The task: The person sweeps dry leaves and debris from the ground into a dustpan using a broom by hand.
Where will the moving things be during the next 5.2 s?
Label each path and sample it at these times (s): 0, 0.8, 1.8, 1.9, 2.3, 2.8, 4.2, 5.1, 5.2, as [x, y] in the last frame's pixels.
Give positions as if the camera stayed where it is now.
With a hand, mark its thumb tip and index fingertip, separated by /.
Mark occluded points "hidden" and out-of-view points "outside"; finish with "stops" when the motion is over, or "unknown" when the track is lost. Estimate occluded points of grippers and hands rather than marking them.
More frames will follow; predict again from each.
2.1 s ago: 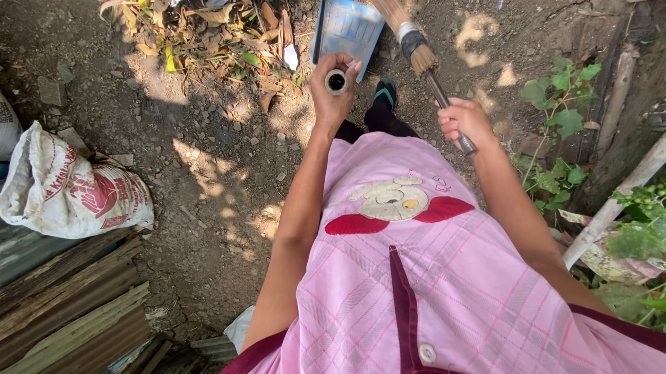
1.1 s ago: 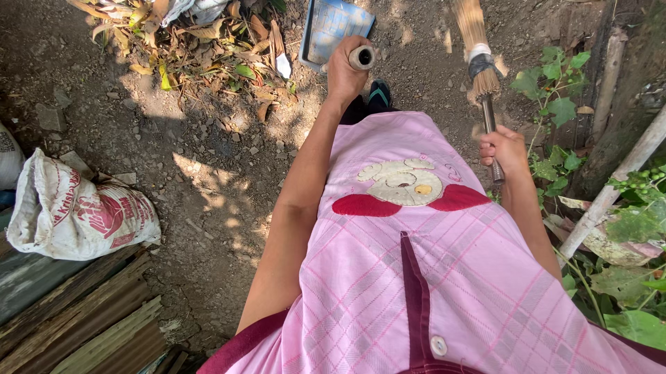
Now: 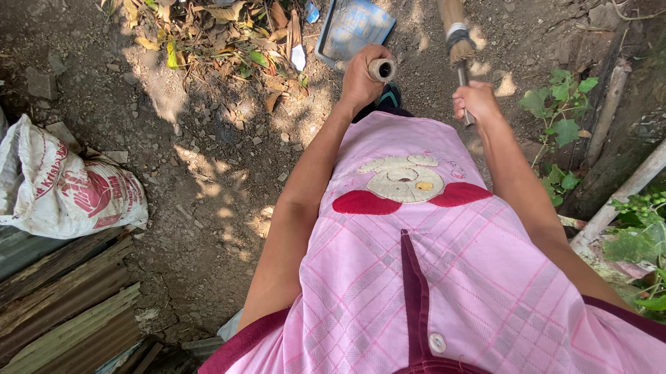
stick broom with metal handle: [459, 41] [524, 22] outside outside outside outside outside outside outside
blue dustpan with bamboo handle: [352, 33] [347, 26] outside outside outside outside [355, 4] [322, 32] [320, 34]
left hand: [390, 74]/[389, 64] [388, 64]/[388, 52] outside outside outside outside outside [376, 27]/[371, 16] [377, 23]/[373, 14]
right hand: [456, 95]/[457, 90] [516, 72]/[524, 76] outside outside [548, 5]/outside outside [455, 9]/outside [493, 53]/[490, 47] [503, 60]/[493, 49]

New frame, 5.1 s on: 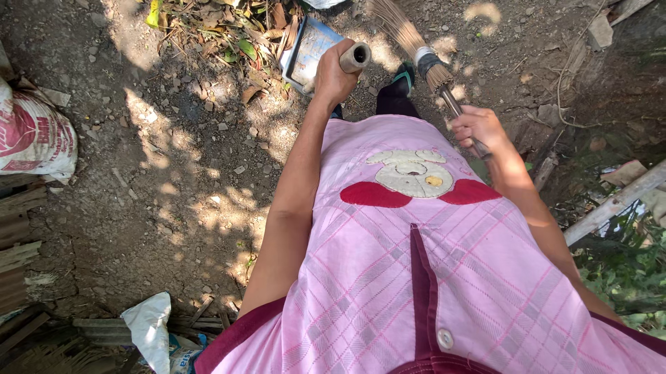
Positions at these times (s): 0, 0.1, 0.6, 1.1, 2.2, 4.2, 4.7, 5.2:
stick broom with metal handle: [429, 64] [424, 64] [441, 17] [418, 59] [402, 82] [331, 83] [374, 129] [389, 117]
blue dustpan with bamboo handle: [312, 54] [310, 55] [310, 57] [324, 77] [297, 109] [244, 148] [246, 143] [247, 137]
left hand: [363, 67]/[360, 57] [365, 64]/[363, 55] [363, 68]/[359, 60] [331, 24]/[323, 24] [304, 36]/[299, 42] [237, 59]/[230, 65] unknown
right hand: [453, 123]/[452, 117] [459, 133]/[454, 120] [439, 78]/[443, 74] [453, 128]/[445, 115] [420, 131]/[425, 127] [389, 148]/[382, 126] [421, 166]/[416, 154] [441, 182]/[442, 156]

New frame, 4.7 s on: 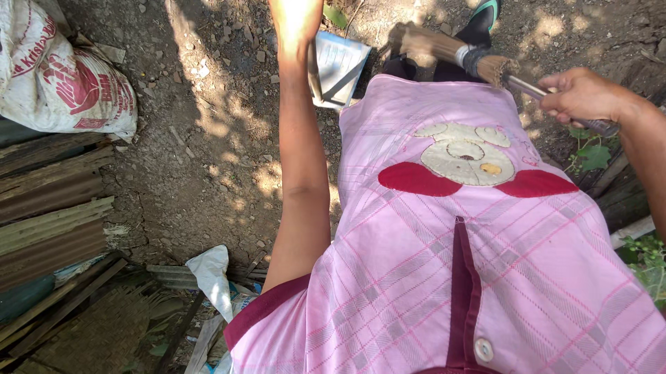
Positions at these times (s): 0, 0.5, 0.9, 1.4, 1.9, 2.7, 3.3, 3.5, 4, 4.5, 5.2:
stick broom with metal handle: [477, 62] [496, 45] [483, 30] [469, 45] outside outside outside outside outside outside outside
blue dustpan with bamboo handle: [331, 83] [334, 76] [336, 69] [345, 71] [369, 52] outside outside outside outside outside outside
right hand: [540, 105]/[529, 92] [564, 125]/[564, 93] [536, 108]/[541, 86] [525, 109]/[524, 92] [548, 88]/[539, 73] outside outside outside outside outside outside

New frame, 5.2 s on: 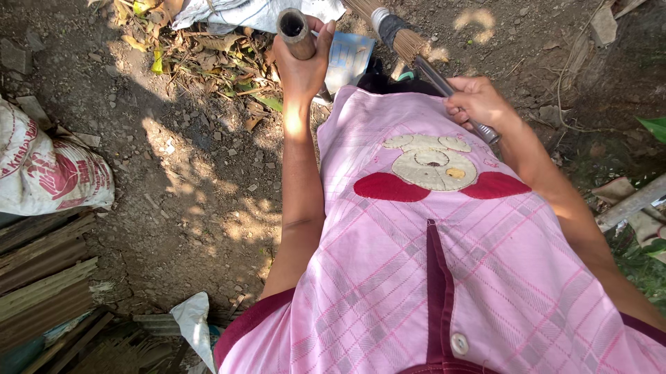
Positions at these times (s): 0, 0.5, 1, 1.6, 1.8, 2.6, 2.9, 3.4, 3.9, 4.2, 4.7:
stick broom with metal handle: [392, 29] [502, 7] outside outside outside outside outside outside outside outside outside
blue dustpan with bamboo handle: [342, 62] [349, 51] [362, 23] outside outside outside outside outside outside outside outside
left hand: [333, 25]/[325, 33] [335, 2]/[326, 11] outside outside outside outside outside outside outside outside outside
right hand: [450, 99]/[438, 82] [485, 42]/[489, 38] [476, 68]/[470, 62] [595, 20]/[606, 23] [595, 10]/[606, 9] outside outside outside outside outside outside

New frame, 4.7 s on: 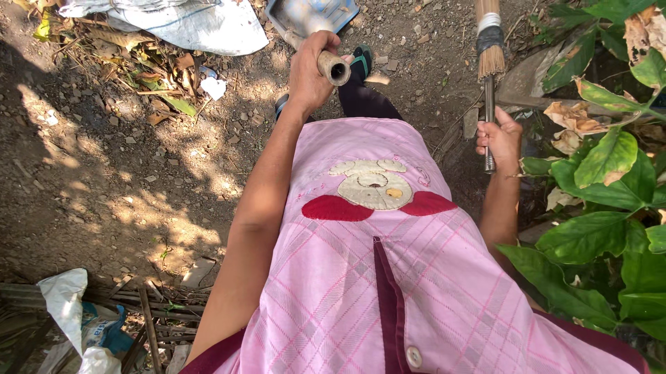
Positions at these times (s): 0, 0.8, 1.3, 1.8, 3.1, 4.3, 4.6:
stick broom with metal handle: [490, 38] outside outside outside outside [433, 37] [420, 38]
blue dustpan with bamboo handle: [310, 17] outside outside outside [234, 101] [255, 97] [254, 102]
left hand: [353, 61]/[336, 45] [360, 61]/[342, 46] [362, 64]/[345, 49] [360, 54]/[344, 40] [249, 131]/[230, 126] [257, 134]/[239, 126] [262, 124]/[243, 115]
right hand: [482, 123]/[484, 106] [504, 72]/[506, 54] [558, 13]/[560, 12] [473, 87]/[474, 60] [467, 19]/[469, 19] [448, 103]/[448, 98] [440, 116]/[439, 110]

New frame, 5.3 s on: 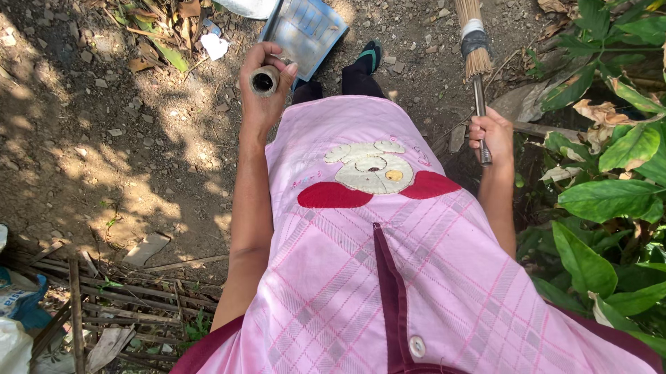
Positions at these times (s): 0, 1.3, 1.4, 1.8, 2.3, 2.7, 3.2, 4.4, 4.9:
stick broom with metal handle: [475, 44] [415, 51] [405, 45] outside outside outside outside outside outside
blue dustpan with bamboo handle: [303, 35] [233, 46] [232, 44] outside outside outside outside outside outside
left hand: [296, 69]/[281, 53] [236, 72]/[216, 54] [239, 65]/[219, 48] [273, 19]/outside outside outside outside outside outside
right hand: [475, 119]/[476, 111] [424, 104]/[426, 104] [427, 112]/[426, 108] [502, 23]/[508, 23] outside outside outside outside outside

